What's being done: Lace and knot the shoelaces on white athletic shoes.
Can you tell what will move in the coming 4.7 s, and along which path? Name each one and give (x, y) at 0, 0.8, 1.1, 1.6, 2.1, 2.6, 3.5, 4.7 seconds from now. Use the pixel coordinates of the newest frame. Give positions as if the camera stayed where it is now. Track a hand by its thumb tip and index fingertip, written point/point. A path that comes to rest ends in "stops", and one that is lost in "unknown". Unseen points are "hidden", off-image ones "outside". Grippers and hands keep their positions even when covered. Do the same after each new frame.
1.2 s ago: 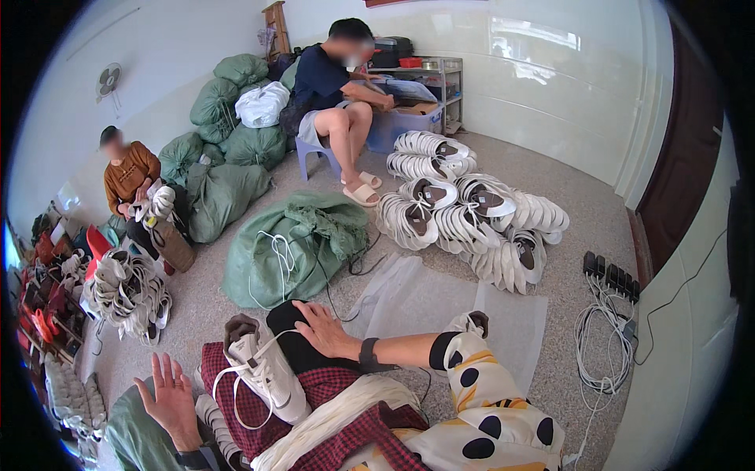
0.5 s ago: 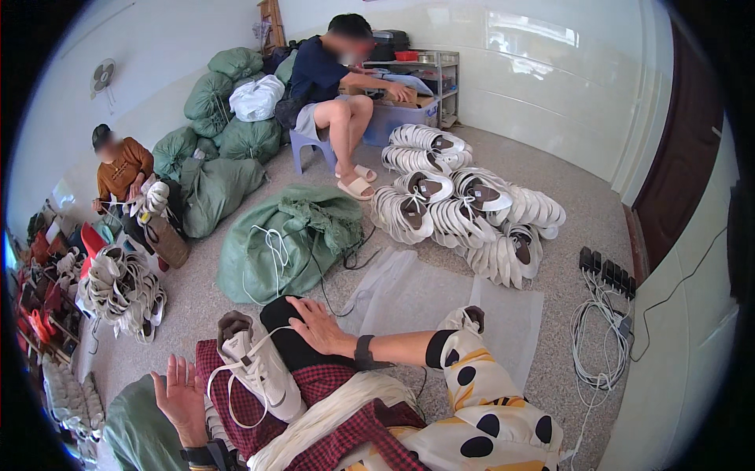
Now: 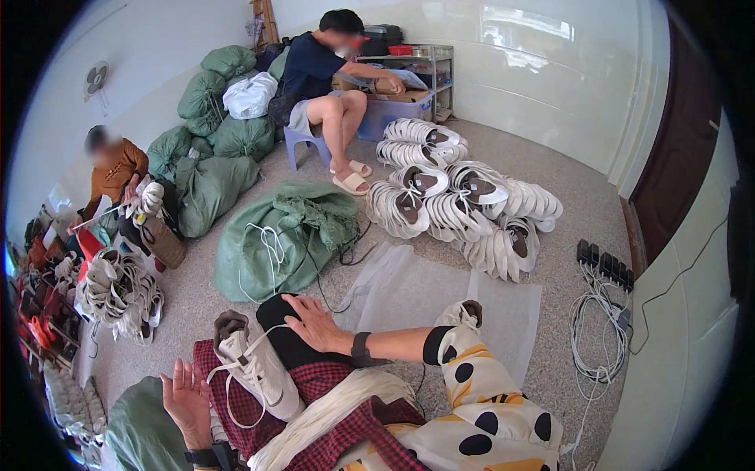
white athletic shoe: (256, 367) (270, 367) (270, 366) (273, 364) (269, 366) (271, 364) (264, 370) (259, 373)
white flat shoelace: (243, 361) (259, 357) (259, 358) (262, 348) (258, 356) (259, 355) (253, 360) (249, 361)
left hand: (160, 374)/(178, 361) (223, 360)/(222, 359) (235, 360)/(233, 361) (265, 369)/(253, 366) (237, 373)/(236, 369) (235, 362)/(231, 362) (233, 363)/(220, 352) (110, 410)/(107, 405)
right hand: (288, 322)/(286, 296) (265, 322)/(272, 318) (259, 332)/(279, 328) (267, 323)/(283, 323) (330, 230)/(344, 237) (266, 316)/(272, 314) (258, 340)/(273, 337) (345, 197)/(332, 198)

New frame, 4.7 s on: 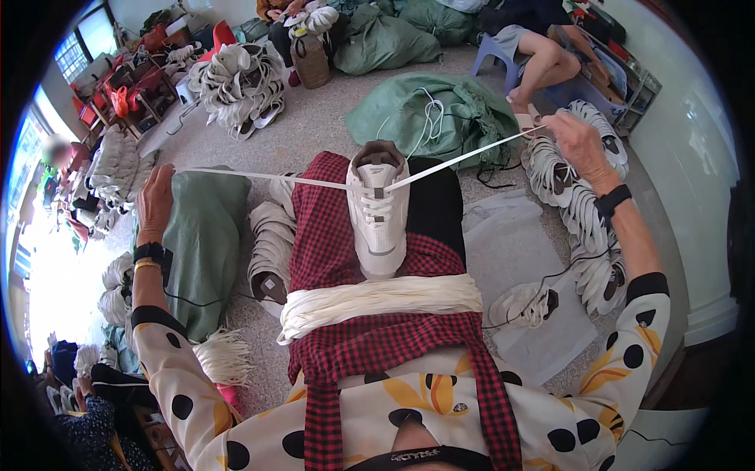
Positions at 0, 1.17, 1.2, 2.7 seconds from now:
left hand: (169, 173)/(169, 167) (196, 176)/(199, 167) (195, 176)/(197, 168) (183, 187)/(182, 185)
right hand: (557, 132)/(547, 123) (497, 145)/(495, 138) (497, 144)/(496, 137) (611, 45)/(602, 35)

